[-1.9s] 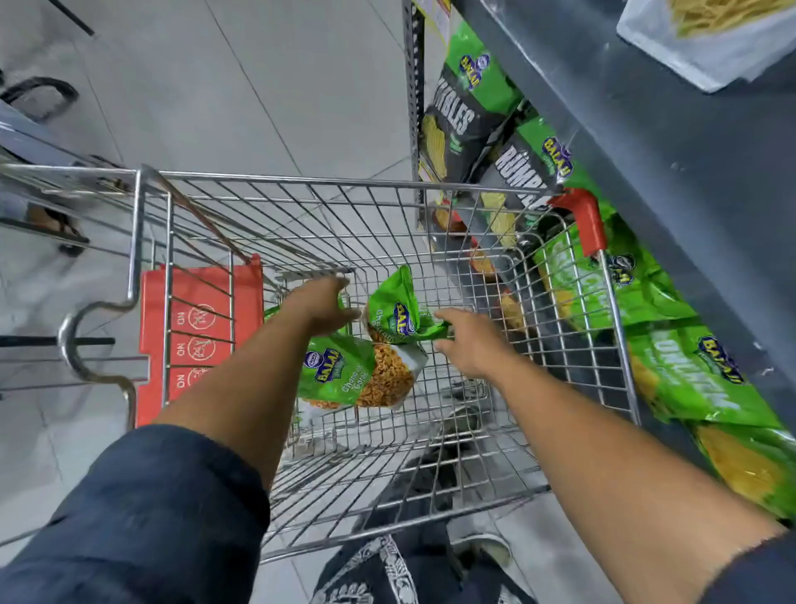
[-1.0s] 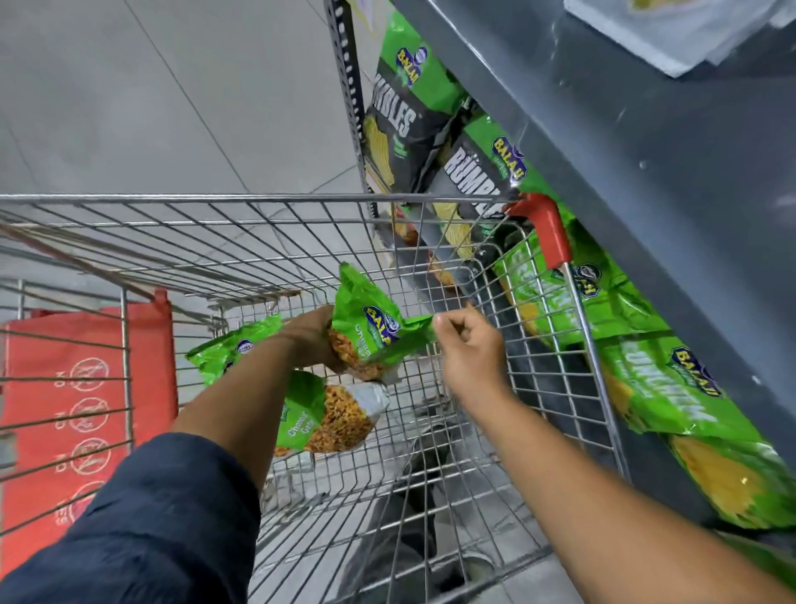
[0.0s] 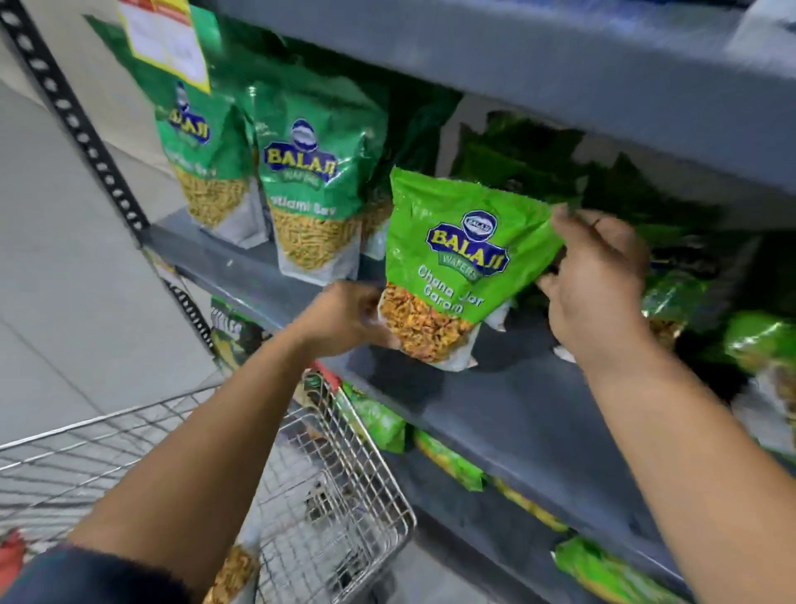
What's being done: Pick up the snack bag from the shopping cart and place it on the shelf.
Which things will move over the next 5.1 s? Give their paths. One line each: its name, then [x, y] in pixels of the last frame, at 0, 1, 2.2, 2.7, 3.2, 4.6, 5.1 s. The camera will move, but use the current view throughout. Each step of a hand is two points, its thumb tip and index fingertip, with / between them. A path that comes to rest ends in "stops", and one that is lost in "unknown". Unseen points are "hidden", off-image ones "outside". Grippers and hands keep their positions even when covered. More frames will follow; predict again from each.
green Balaji Chana Jor Garam bag: [454, 271] [478, 271] hidden hidden hidden [500, 273] [500, 273]
green Balaji Chana Jor Garam bag: [233, 573] hidden [157, 582] [157, 583] [189, 515] [663, 341] [660, 341]
left hand: [399, 346]/[393, 318] [423, 338]/[415, 322] outside outside [184, 569]/[169, 585] [592, 342]/[609, 345] [565, 407]/[571, 373]
right hand: [550, 208]/[546, 227] [494, 179]/[504, 189] [226, 526]/[217, 509] [203, 536]/[195, 528] [253, 508]/[247, 507] [678, 382]/[677, 375] unknown

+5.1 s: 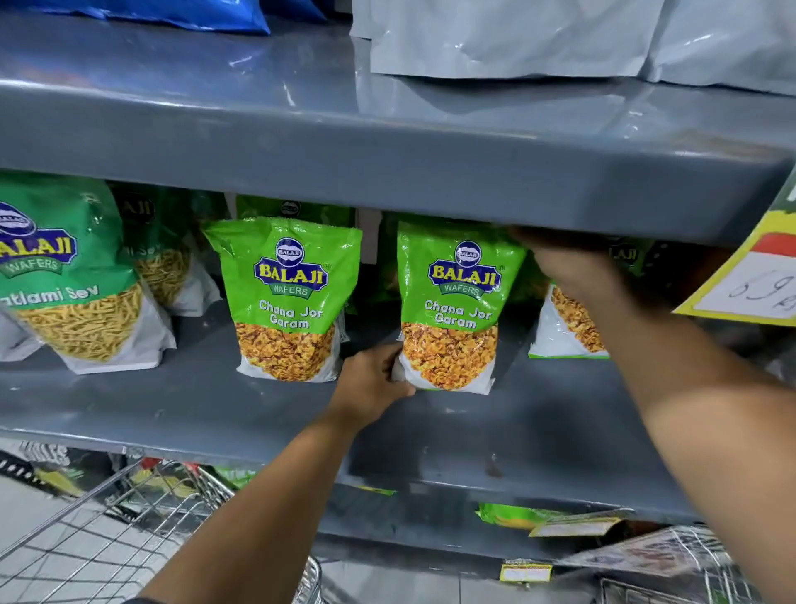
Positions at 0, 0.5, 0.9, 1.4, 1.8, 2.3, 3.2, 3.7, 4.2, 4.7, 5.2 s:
green Balaji Chana Jor Garam bag: outside outside outside outside outside outside [90, 580] [519, 373] [630, 330] [629, 328] [637, 332]
left hand: [412, 392]/[410, 358] [393, 389]/[384, 346] [121, 595]/[107, 569] outside outside outside outside [454, 395]/[476, 411] [564, 338]/[552, 335] [570, 341]/[557, 333] [580, 350]/[568, 337]

